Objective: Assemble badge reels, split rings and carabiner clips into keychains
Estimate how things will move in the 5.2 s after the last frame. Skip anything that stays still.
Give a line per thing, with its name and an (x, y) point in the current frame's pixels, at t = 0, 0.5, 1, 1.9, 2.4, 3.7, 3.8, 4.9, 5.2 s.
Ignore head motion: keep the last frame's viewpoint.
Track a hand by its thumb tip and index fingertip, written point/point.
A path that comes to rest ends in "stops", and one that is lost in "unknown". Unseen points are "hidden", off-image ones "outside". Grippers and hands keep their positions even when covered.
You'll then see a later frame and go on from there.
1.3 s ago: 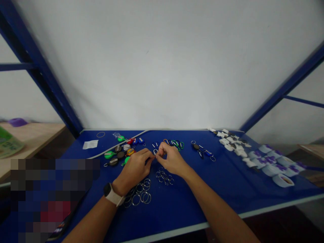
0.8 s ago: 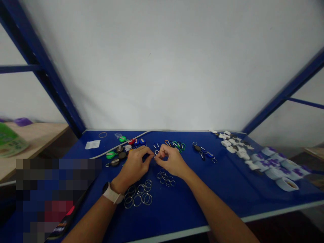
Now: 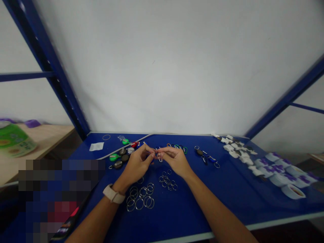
blue badge reel keychain with split ring: (156, 155) (158, 155) (157, 154) (157, 154) (156, 155) (157, 160) (156, 160) (156, 165) (157, 164)
left hand: (156, 154)/(155, 155) (158, 156)/(157, 159) (156, 154)/(157, 153) (156, 153)/(155, 153) (155, 153)/(156, 154) (155, 156)/(156, 159) (156, 157)/(156, 159) (156, 163)/(157, 165) (158, 163)/(158, 164)
right hand: (159, 154)/(157, 152) (161, 151)/(157, 148) (160, 152)/(156, 151) (160, 153)/(160, 157) (158, 156)/(155, 157) (160, 159)/(160, 164) (160, 159)/(160, 164) (159, 163)/(160, 167) (160, 155)/(161, 160)

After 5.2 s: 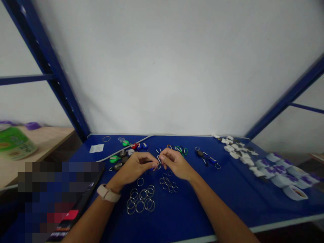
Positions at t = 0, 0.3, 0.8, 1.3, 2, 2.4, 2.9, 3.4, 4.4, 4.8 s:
blue badge reel keychain with split ring: (158, 165) (156, 159) (156, 158) (156, 158) (157, 158) (158, 157) (159, 159) (159, 159) (158, 161) (189, 158)
left hand: (158, 164)/(158, 166) (156, 157)/(157, 157) (154, 156)/(156, 156) (157, 155)/(157, 157) (156, 157)/(158, 156) (156, 156)/(158, 156) (159, 158)/(160, 160) (160, 159)/(161, 159) (162, 166)/(162, 154) (154, 154)/(153, 150)
right hand: (160, 157)/(161, 161) (156, 160)/(158, 161) (157, 160)/(158, 162) (158, 161)/(159, 161) (157, 157)/(158, 163) (159, 160)/(159, 164) (158, 159)/(160, 166) (160, 157)/(161, 156) (157, 157)/(154, 156) (180, 144)/(183, 152)

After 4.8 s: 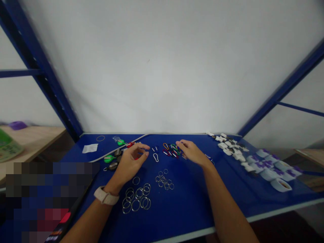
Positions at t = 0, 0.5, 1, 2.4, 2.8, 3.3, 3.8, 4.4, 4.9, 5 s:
blue badge reel keychain with split ring: (184, 155) (194, 157) (198, 156) stops
red badge reel: hidden (136, 161) (136, 161) (143, 163) (143, 162) (142, 162) (140, 160) (145, 159) stops
red carabiner clip: (175, 155) (175, 155) (175, 155) (175, 155) (175, 155) (174, 156) (174, 156) (165, 151) (157, 165) (157, 166)
left hand: (149, 153)/(149, 149) (138, 151)/(140, 146) (130, 151)/(133, 145) (145, 165)/(151, 156) (144, 165)/(151, 158) (144, 164)/(148, 156) (144, 158)/(148, 155) (146, 156)/(150, 156) (148, 158)/(150, 156) (148, 159)/(150, 158)
right hand: (176, 142)/(178, 150) (192, 147)/(198, 150) (161, 157)/(159, 154) (172, 157)/(172, 155) (172, 155)/(173, 153) (174, 157)/(175, 157) (175, 156)/(175, 158) (164, 156)/(162, 149) (155, 167)/(153, 168) (155, 167)/(153, 167)

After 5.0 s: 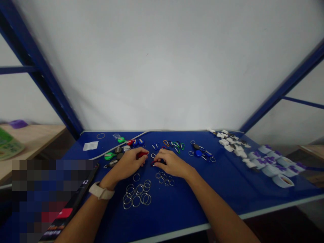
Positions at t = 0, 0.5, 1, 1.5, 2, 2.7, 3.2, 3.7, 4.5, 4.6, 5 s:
red badge reel: (143, 155) (143, 155) (148, 157) (150, 159) (150, 157) (148, 153) (150, 152) (151, 154) (148, 150) stops
small split ring: (165, 168) (165, 167) (159, 161) (155, 156) (153, 156) (152, 155) (153, 155) (154, 154) (153, 153) hidden hidden
left hand: (148, 156)/(149, 155) (148, 156)/(150, 154) (149, 160)/(154, 151) (154, 164)/(157, 155) (155, 161)/(157, 160) (154, 158)/(155, 155) (155, 157)/(159, 154) (156, 158)/(159, 155) (152, 153)/(153, 149) (151, 152)/(151, 147) (151, 151)/(151, 147)
right hand: (155, 164)/(153, 164) (167, 170)/(165, 167) (160, 162)/(160, 163) (156, 155)/(156, 156) (154, 156)/(153, 159) (154, 155)/(152, 159) (155, 155)/(155, 156) (156, 156)/(156, 160) (157, 155)/(153, 156) (157, 158)/(155, 160) (156, 167)/(156, 165)

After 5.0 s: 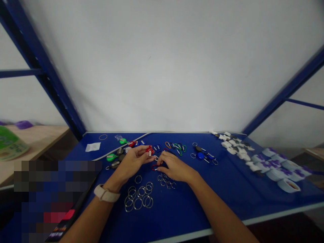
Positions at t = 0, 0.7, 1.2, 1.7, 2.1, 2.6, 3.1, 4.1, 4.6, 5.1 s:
red badge reel: (149, 151) (149, 150) (145, 153) (144, 153) (143, 153) (143, 152) (143, 154) (143, 151) (149, 154) (144, 150)
red carabiner clip: (156, 168) (157, 156) (156, 158) (156, 165) (155, 166) (157, 158) (153, 157) stops
left hand: (154, 153)/(153, 149) (150, 149)/(151, 148) (146, 156)/(148, 154) (146, 158)/(149, 153) (146, 161)/(148, 153) (146, 157)/(147, 152) (154, 155)/(149, 155) (148, 155)/(148, 150) (153, 157)/(153, 154) (149, 152)/(149, 150)
right hand: (158, 169)/(157, 167) (160, 155)/(156, 157) (157, 154)/(158, 161) (149, 169)/(153, 166) (151, 169)/(152, 169) (154, 160)/(156, 161) (154, 159)/(153, 155) (155, 159)/(156, 160) (155, 157)/(154, 163) (154, 159)/(156, 167)

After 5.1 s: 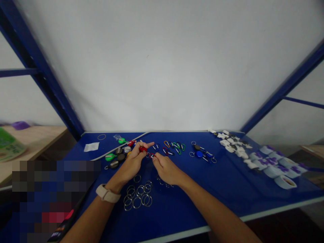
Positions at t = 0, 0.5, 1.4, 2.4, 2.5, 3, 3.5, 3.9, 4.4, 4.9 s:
red badge reel: (143, 149) (150, 149) (140, 147) (141, 154) (144, 156) (147, 157) (149, 159) (148, 156) (149, 156) (151, 159)
red carabiner clip: (151, 155) (160, 147) hidden hidden hidden hidden hidden hidden hidden hidden
small split ring: (148, 154) (155, 149) hidden hidden hidden hidden hidden hidden hidden hidden
large split ring: (148, 184) (148, 184) (148, 184) (150, 169) (151, 170) (155, 157) (154, 154) (154, 151) stops
left hand: (148, 151)/(147, 149) (153, 151)/(151, 146) (144, 145)/(144, 142) (147, 151)/(149, 151) (147, 151)/(150, 152) (150, 151)/(151, 157) (152, 152)/(157, 157) (150, 148)/(156, 150) (152, 150)/(157, 150) (154, 153)/(160, 151)
right hand: (152, 158)/(155, 166) (164, 146)/(165, 152) (149, 183)/(147, 180) (154, 172)/(152, 171) (153, 173)/(152, 173) (158, 157)/(158, 160) (157, 151)/(158, 156) (155, 154)/(157, 157) (156, 153)/(156, 154) (158, 152)/(156, 153)

